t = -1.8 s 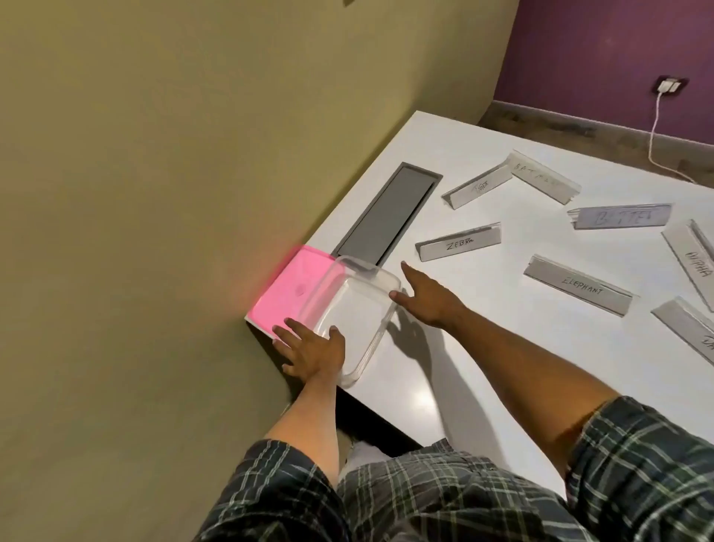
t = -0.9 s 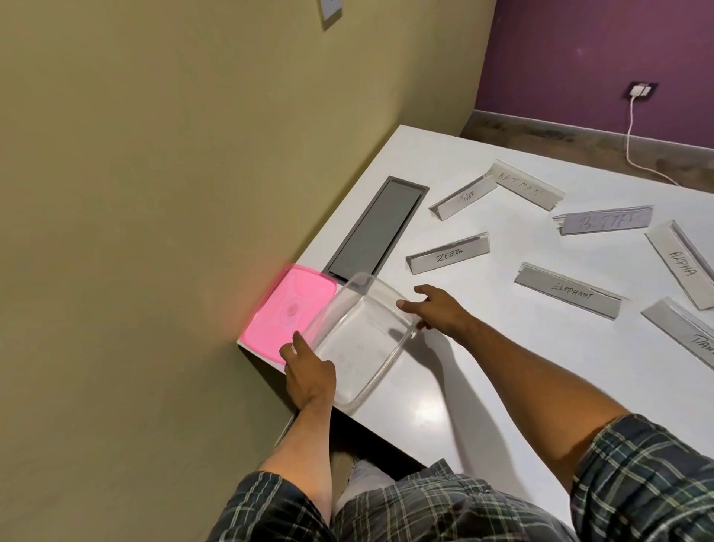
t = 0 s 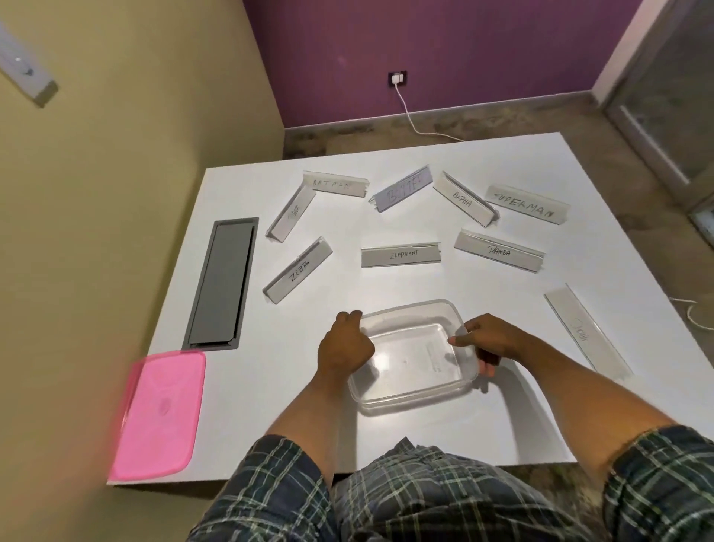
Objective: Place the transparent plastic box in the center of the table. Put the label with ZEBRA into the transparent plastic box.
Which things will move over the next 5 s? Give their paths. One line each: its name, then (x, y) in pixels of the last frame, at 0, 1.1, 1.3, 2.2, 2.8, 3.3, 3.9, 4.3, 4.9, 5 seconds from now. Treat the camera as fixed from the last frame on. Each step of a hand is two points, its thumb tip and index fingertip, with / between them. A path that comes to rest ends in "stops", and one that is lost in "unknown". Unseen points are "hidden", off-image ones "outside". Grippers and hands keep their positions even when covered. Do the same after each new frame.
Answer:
ZEBRA label: (298, 270) (298, 270) (298, 270) (298, 270) (300, 267) (312, 270) (376, 297) (416, 327) (415, 355) (412, 356)
left hand: (361, 333)/(360, 315) (364, 322)/(366, 310) (366, 317)/(363, 311) (282, 289)/(254, 279) (279, 280)/(269, 285) (284, 285)/(274, 279) (344, 312)/(329, 297) (382, 345)/(372, 321) (371, 353)/(374, 347) (373, 351)/(375, 347)
right hand: (452, 348)/(470, 351) (462, 337)/(470, 363) (468, 320)/(477, 349) (333, 266)/(339, 237) (311, 260)/(322, 232) (351, 259)/(342, 242) (430, 310)/(424, 280) (466, 339)/(459, 307) (456, 363)/(452, 339) (455, 362)/(448, 339)

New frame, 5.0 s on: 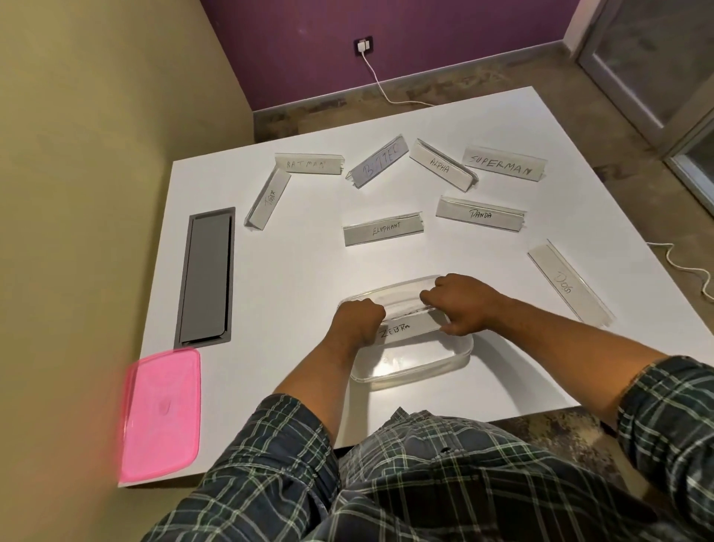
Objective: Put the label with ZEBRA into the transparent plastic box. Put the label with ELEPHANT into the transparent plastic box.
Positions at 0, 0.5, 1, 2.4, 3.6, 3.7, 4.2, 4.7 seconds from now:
ELEPHANT label: (384, 229) (384, 229) (384, 229) (383, 224) (407, 297) (408, 310) (409, 345) (403, 352)
left hand: (364, 327)/(366, 323) (369, 323)/(369, 322) (364, 322)/(370, 321) (363, 238)/(343, 226) (367, 316)/(349, 309) (371, 333)/(354, 324) (374, 356)/(373, 344) (374, 355)/(378, 342)
right hand: (445, 328)/(436, 307) (438, 311)/(422, 303) (437, 307)/(423, 301) (410, 243)/(424, 207) (448, 299)/(442, 270) (450, 311)/(443, 283) (448, 345)/(438, 321) (432, 338)/(424, 328)

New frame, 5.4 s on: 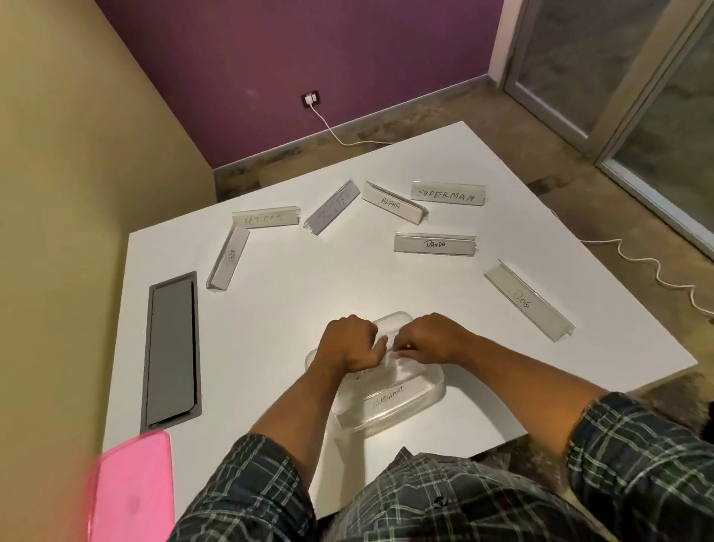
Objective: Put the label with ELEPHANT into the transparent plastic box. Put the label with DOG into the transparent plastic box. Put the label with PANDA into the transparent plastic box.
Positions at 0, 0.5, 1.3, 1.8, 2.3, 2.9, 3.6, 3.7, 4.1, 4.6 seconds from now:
DOG label: (528, 301) (528, 301) (527, 297) (485, 287) (396, 307) (372, 354) (372, 368) (374, 370) (378, 363) (378, 363)
left hand: (384, 339)/(365, 349) (472, 297)/(459, 275) (503, 284)/(491, 262) (435, 268)/(436, 266) (339, 316)/(337, 315) (326, 369)/(326, 362) (332, 374)/(334, 369) (342, 367)/(336, 364) (373, 281)/(362, 291) (408, 254)/(392, 237)
right hand: (399, 355)/(399, 352) (516, 303)/(522, 293) (557, 321)/(557, 302) (515, 315)/(517, 284) (436, 315)/(424, 283) (404, 350)/(390, 328) (398, 344)/(385, 338) (395, 348)/(386, 339) (389, 284)/(397, 288) (464, 254)/(482, 230)

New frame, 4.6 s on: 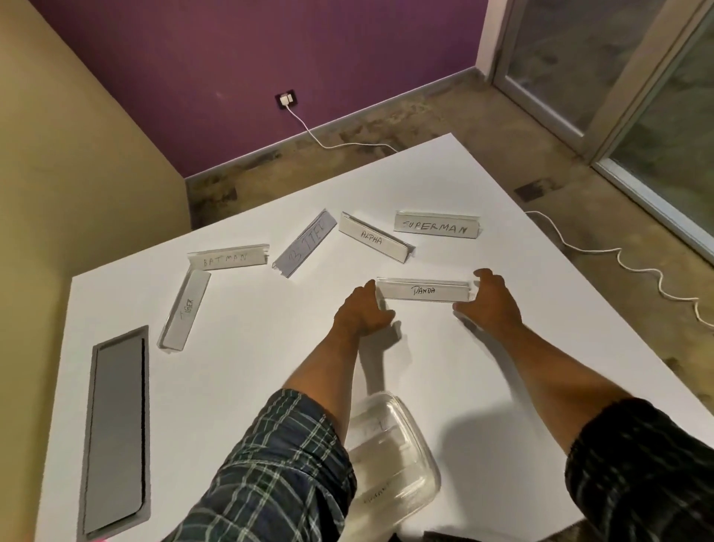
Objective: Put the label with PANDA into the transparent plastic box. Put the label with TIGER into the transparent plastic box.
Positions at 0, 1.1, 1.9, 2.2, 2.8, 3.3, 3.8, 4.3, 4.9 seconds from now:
PANDA label: (425, 291) (408, 316) (359, 472) (362, 499) (365, 499) (366, 505) stops
left hand: (391, 313)/(373, 289) (356, 331)/(348, 333) (313, 508)/(302, 492) (319, 530)/(315, 507) (328, 525)/(322, 492) (329, 528)/(325, 497) (224, 421)/(229, 427) (173, 367)/(155, 352) (171, 353)/(141, 343)
right hand: (457, 309)/(477, 277) (444, 337)/(441, 298) (400, 479)/(395, 432) (405, 502)/(395, 457) (405, 476)/(378, 453) (399, 483)/(387, 464) (284, 410)/(294, 400) (211, 325)/(208, 299) (190, 314)/(195, 265)

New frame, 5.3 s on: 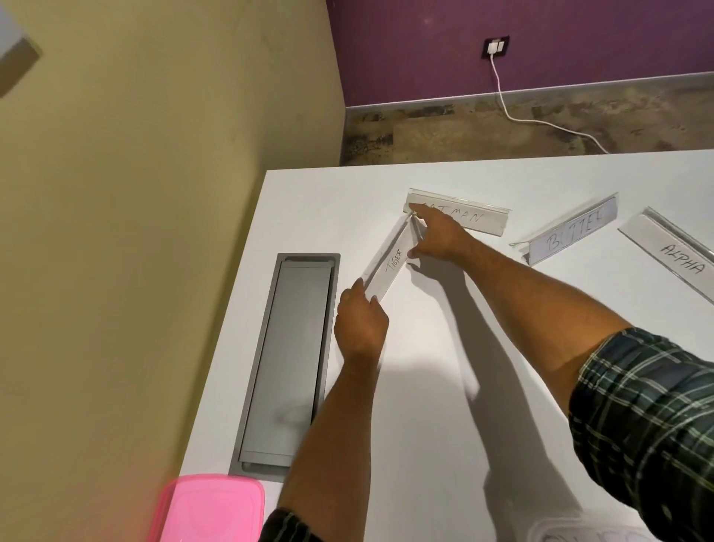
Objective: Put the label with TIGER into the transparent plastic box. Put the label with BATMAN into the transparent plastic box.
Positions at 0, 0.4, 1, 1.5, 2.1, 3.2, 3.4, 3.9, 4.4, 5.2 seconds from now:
TIGER label: (392, 258) (422, 298) (661, 434) outside outside outside stops
BATMAN label: (460, 212) (460, 212) (460, 212) (460, 212) (460, 212) (460, 212) (460, 212) (460, 212) (459, 213) (582, 374)
left hand: (370, 298)/(363, 284) (381, 319)/(378, 316) (639, 484)/(578, 419) outside outside (548, 394)/(523, 369) (496, 320)/(470, 281) (441, 230)/(405, 196) (426, 211)/(409, 198) (530, 398)/(495, 383)
right hand: (409, 259)/(415, 207) (471, 305)/(464, 247) outside outside outside (642, 420)/(640, 398) (574, 343)/(574, 323) (500, 232)/(529, 209) (488, 239)/(517, 205) (675, 412)/(653, 339)

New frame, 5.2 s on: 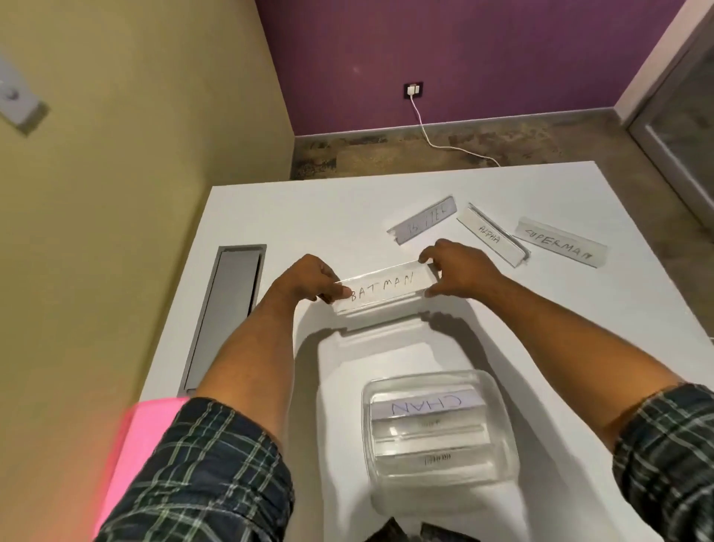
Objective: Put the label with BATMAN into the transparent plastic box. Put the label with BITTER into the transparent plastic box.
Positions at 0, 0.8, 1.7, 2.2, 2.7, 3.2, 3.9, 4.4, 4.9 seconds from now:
BATMAN label: (384, 286) (432, 422) (433, 458) stops
BITTER label: (423, 220) (423, 220) (423, 220) (423, 220) (423, 220) (422, 219) (401, 234) (423, 290) (441, 376)
left hand: (351, 299)/(338, 297) (406, 433)/(382, 416) (401, 465)/(396, 444) (431, 401)/(405, 396) (410, 251)/(392, 254) (415, 231)/(384, 217) (370, 240)/(366, 244) (371, 291)/(374, 294) (368, 372)/(376, 377)
right hand: (429, 301)/(424, 265) (489, 439)/(480, 393) (481, 441)/(452, 424) (447, 385)/(449, 376) (440, 260)/(453, 236) (429, 212)/(454, 194) (429, 233)/(435, 205) (458, 309)/(471, 278) (485, 400)/(490, 359)

